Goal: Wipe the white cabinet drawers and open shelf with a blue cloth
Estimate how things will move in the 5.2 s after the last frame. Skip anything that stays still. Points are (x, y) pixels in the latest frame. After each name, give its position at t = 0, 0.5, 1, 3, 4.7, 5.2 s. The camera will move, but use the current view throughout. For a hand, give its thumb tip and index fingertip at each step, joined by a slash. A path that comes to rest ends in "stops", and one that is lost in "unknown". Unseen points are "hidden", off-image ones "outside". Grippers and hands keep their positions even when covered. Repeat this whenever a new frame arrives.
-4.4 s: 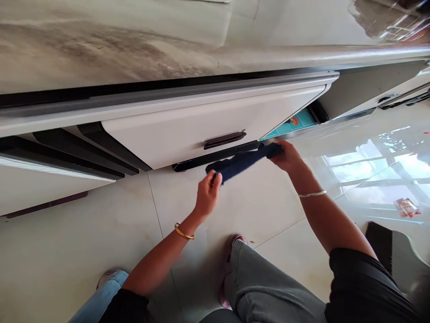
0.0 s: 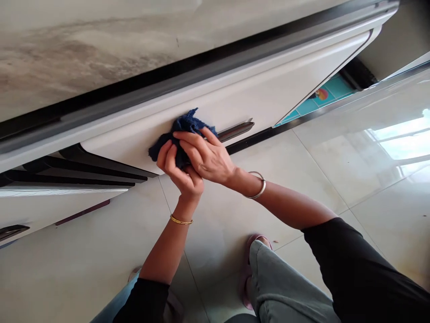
dark blue cloth: (182, 133) (180, 145) (235, 96) (261, 118) (252, 130) (183, 160)
left hand: (194, 164)/(184, 146) (185, 157)/(158, 148) (244, 118)/(238, 93) (263, 126)/(293, 103) (235, 149)/(248, 141) (184, 171)/(194, 163)
right hand: (199, 154)/(186, 145) (187, 154)/(167, 142) (232, 114)/(236, 83) (245, 124)/(259, 107) (256, 138)/(266, 125) (190, 165)/(193, 151)

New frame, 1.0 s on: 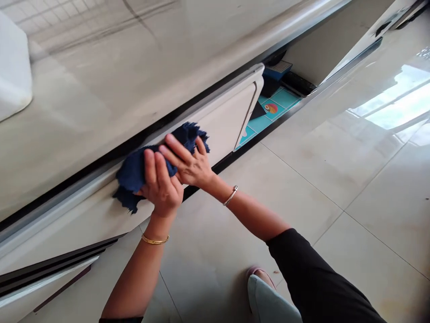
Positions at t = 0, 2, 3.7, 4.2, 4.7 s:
dark blue cloth: (158, 157) (207, 155) (210, 162) (152, 206) (183, 190)
left hand: (171, 175)/(157, 156) (208, 164)/(224, 141) (199, 183)/(210, 171) (153, 220)/(164, 206) (179, 207)/(184, 193)
right hand: (168, 167)/(152, 148) (200, 160)/(208, 141) (215, 169)/(222, 153) (163, 207)/(163, 192) (197, 196)/(192, 183)

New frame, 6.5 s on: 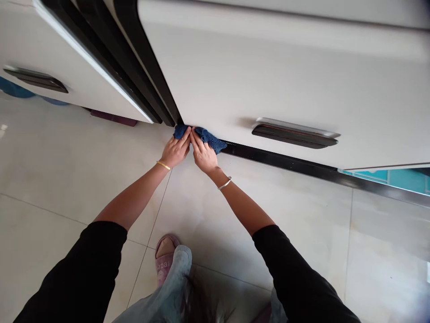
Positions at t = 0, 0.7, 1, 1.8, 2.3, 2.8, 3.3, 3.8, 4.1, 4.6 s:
dark blue cloth: (200, 136) (217, 87) (194, 126) (217, 145) (253, 156) (239, 153) (224, 149) (307, 173) (272, 163) (298, 171)
left hand: (189, 146)/(192, 134) (211, 109)/(207, 91) (193, 138)/(190, 124) (213, 154)/(218, 146) (248, 165)/(266, 159) (225, 158)/(243, 153) (211, 159)/(225, 151) (284, 174)/(306, 175) (257, 164)/(279, 162) (278, 177)/(299, 173)
right hand: (197, 149)/(191, 135) (193, 111)/(197, 82) (190, 139)/(181, 125) (224, 160)/(214, 149) (264, 174)/(258, 163) (242, 170)/(238, 155) (239, 165)/(224, 155) (310, 190)/(298, 176) (280, 179)/(271, 163) (305, 189)/(295, 173)

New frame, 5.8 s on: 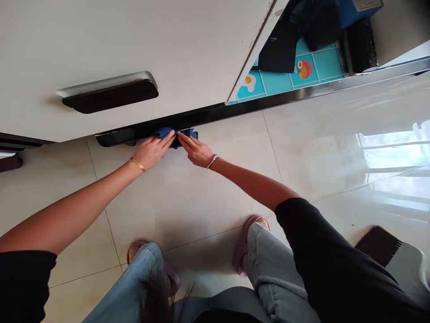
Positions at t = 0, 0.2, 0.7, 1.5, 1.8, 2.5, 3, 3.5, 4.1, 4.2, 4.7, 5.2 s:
dark blue cloth: (175, 137) (161, 147) (123, 172) (104, 170) (115, 150) (125, 146) (131, 147) (138, 150) (133, 150) (134, 150) (134, 145) (137, 137)
left hand: (164, 149)/(178, 136) (144, 157)/(157, 143) (72, 184)/(84, 177) (67, 163)/(76, 160) (97, 144)/(95, 147) (97, 140)/(97, 148) (106, 134)/(96, 143) (116, 133)/(107, 142) (106, 135)/(99, 143) (107, 134)/(101, 142) (102, 136)/(95, 144) (135, 159)/(138, 147)
right hand: (191, 149)/(179, 138) (183, 156)/(169, 151) (166, 163)/(167, 166) (134, 162)/(142, 164) (140, 156)/(132, 154) (147, 138)/(148, 137) (148, 144)/(150, 143) (149, 147)/(151, 146) (152, 146)/(153, 144) (152, 146)/(153, 143) (157, 139)/(155, 135) (163, 139)/(146, 132)

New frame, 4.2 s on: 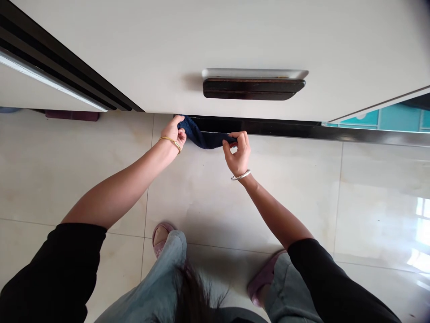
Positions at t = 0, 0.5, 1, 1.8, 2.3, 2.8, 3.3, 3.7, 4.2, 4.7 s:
dark blue cloth: (205, 139) (208, 135) (210, 127) (290, 131) (266, 131) (188, 127) (240, 127) (266, 133) (203, 132) (196, 146)
left hand: (185, 115)/(178, 122) (181, 116)/(173, 121) (197, 147)/(208, 137) (277, 146)/(297, 141) (243, 139)/(265, 135) (172, 139)/(185, 133) (216, 144)/(234, 137) (231, 144)/(254, 139) (184, 140)/(198, 137) (190, 153)/(193, 151)
right hand: (226, 141)/(228, 139) (237, 137)/(236, 132) (233, 137)/(219, 124) (302, 140)/(291, 133) (275, 140)/(264, 130) (209, 133)/(185, 129) (261, 136)/(241, 135) (280, 142)/(262, 138) (224, 141)/(202, 135) (218, 146)/(203, 143)

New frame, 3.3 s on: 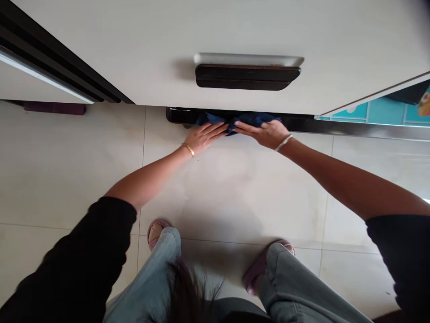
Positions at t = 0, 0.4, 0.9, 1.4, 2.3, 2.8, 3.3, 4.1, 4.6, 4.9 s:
dark blue cloth: (234, 121) (260, 126) (196, 126) (190, 140) (222, 145) (225, 142) (222, 140) (201, 146) (169, 154) (203, 158)
left hand: (210, 139)/(228, 131) (225, 138)/(248, 133) (177, 135)/(191, 131) (184, 148)/(187, 146) (222, 149)/(219, 146) (223, 148)/(219, 146) (223, 151)/(219, 147) (193, 146)/(190, 148) (170, 151)/(167, 154) (185, 175)/(181, 172)
right hand: (255, 130)/(235, 129) (273, 136)/(256, 132) (218, 135)/(196, 129) (212, 140)/(197, 137) (231, 125)/(238, 134) (229, 122)/(240, 132) (225, 121)/(237, 128) (209, 121)/(216, 124) (159, 136)/(157, 134) (225, 141)/(228, 141)

